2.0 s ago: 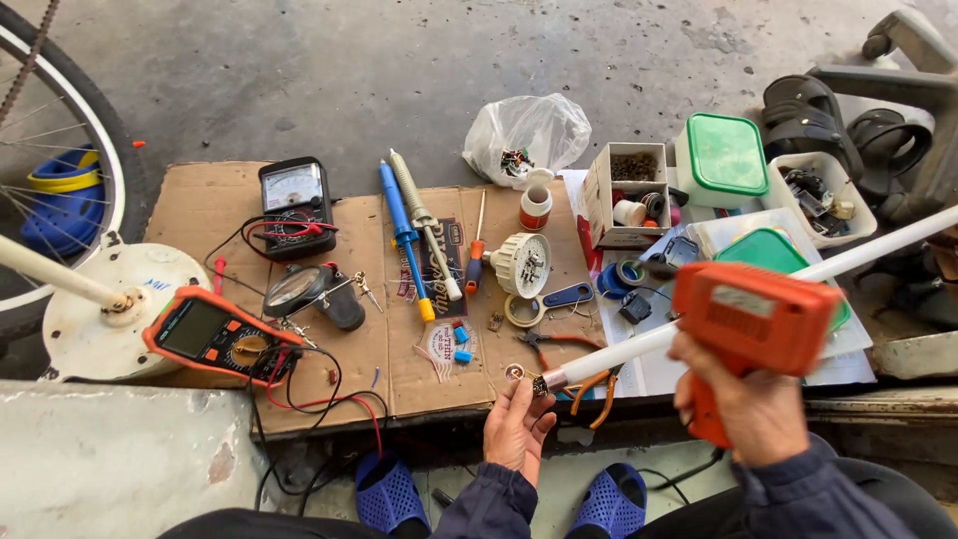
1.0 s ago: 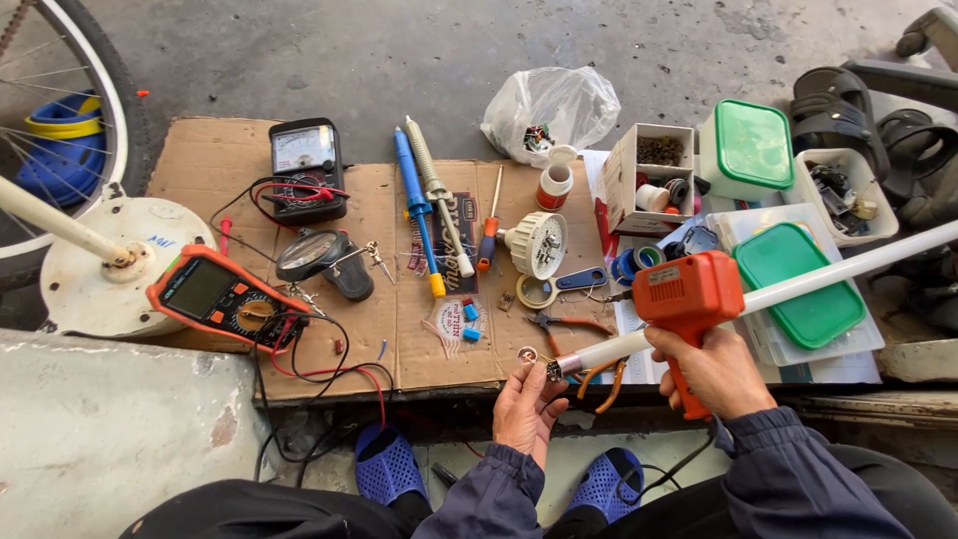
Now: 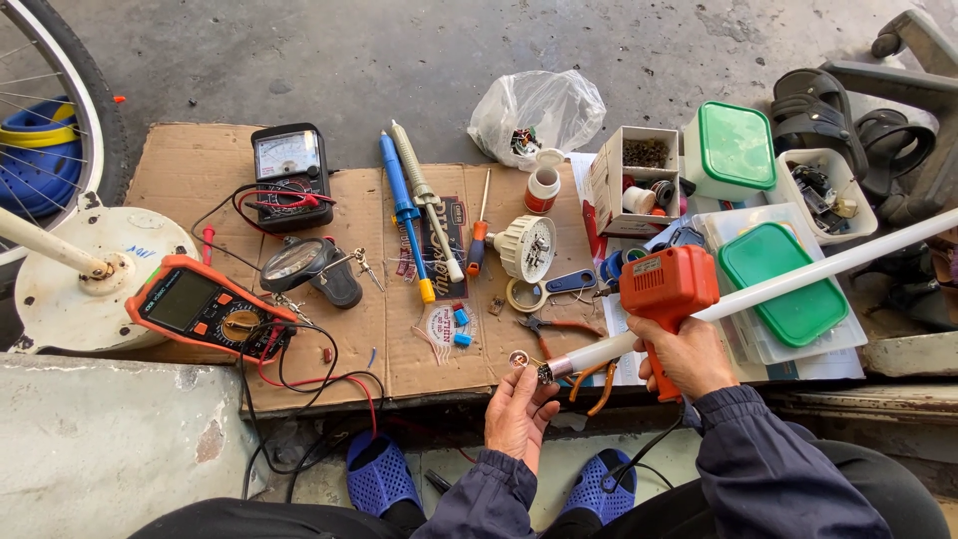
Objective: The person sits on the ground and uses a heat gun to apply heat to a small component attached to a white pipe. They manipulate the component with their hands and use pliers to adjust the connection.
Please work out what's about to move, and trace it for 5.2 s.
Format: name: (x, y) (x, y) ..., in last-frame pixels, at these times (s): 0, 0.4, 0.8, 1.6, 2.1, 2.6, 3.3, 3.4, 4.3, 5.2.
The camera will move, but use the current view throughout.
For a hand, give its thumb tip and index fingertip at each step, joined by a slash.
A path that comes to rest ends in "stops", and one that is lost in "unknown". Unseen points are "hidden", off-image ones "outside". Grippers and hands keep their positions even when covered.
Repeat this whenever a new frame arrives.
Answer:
orange soldering gun: (669, 293) (667, 292) (666, 289) (661, 284) (665, 286) (688, 389) (660, 410) (659, 410) (651, 408) (647, 406)
long white tube light: (771, 289) (770, 290) (770, 288) (764, 289) (764, 289) (733, 302) (710, 312) stops
right hand: (631, 319)/(637, 339) (629, 317)/(635, 328) (628, 315)/(635, 327) (624, 311)/(633, 332) (626, 312)/(635, 338) (638, 414)/(635, 427) (616, 435)/(616, 420) (615, 436)/(615, 425) (608, 433)/(611, 446) (607, 432)/(611, 445)

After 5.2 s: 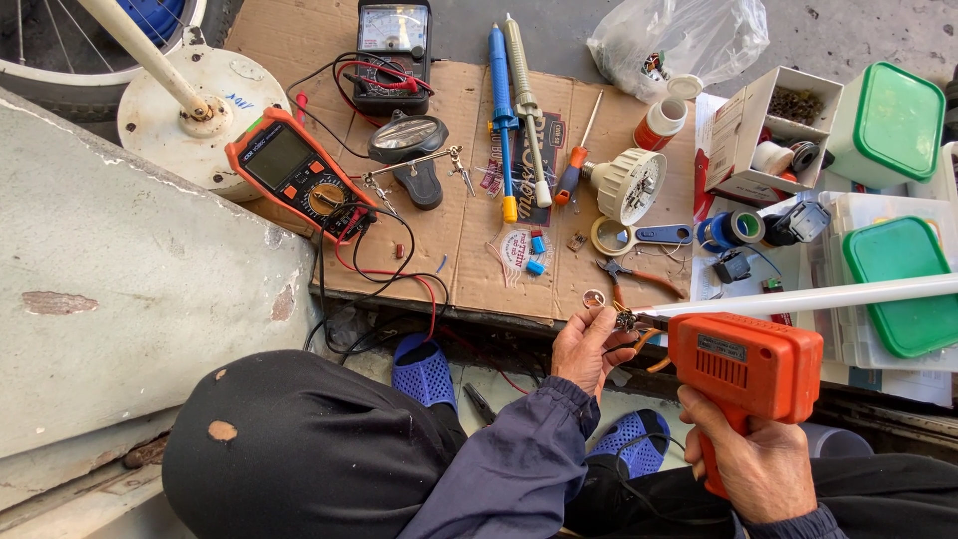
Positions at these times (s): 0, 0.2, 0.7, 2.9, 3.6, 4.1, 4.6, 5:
orange soldering gun: (741, 376) (755, 380) (807, 385) hidden (778, 477) (761, 482) stops
long white tube light: (841, 295) (840, 297) (840, 297) (920, 281) (914, 279) (840, 342) stops
right hand: (687, 391)/(685, 405) (696, 394)/(698, 387) (729, 383)/(721, 389) outside (766, 472)/(726, 489) (940, 489)/(946, 478) (790, 322)/(794, 269) (753, 175)/(721, 192)

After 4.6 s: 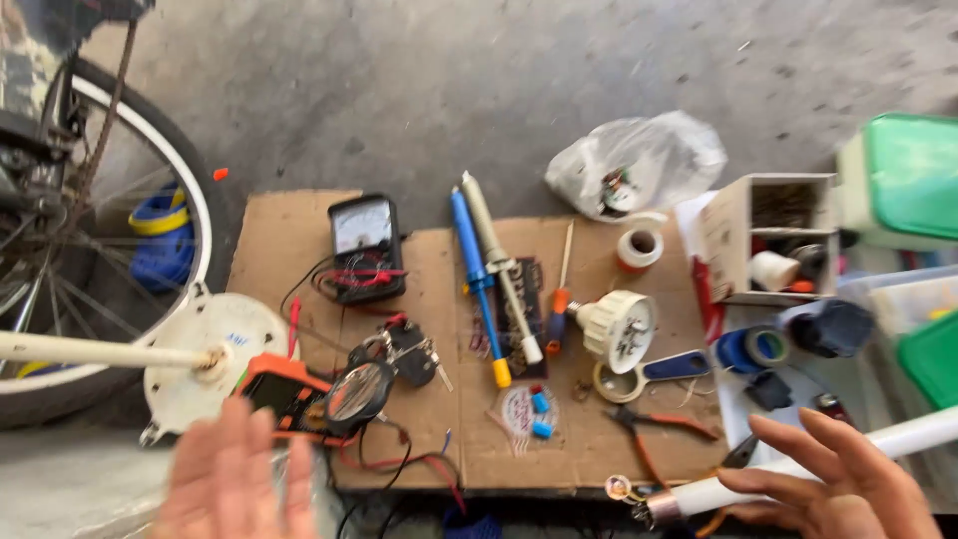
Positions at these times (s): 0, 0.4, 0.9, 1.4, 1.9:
left hand: (272, 464)/(290, 401) (229, 424)/(260, 392) outside unknown
right hand: (815, 504)/(808, 422) (682, 403)/(673, 387) outside unknown

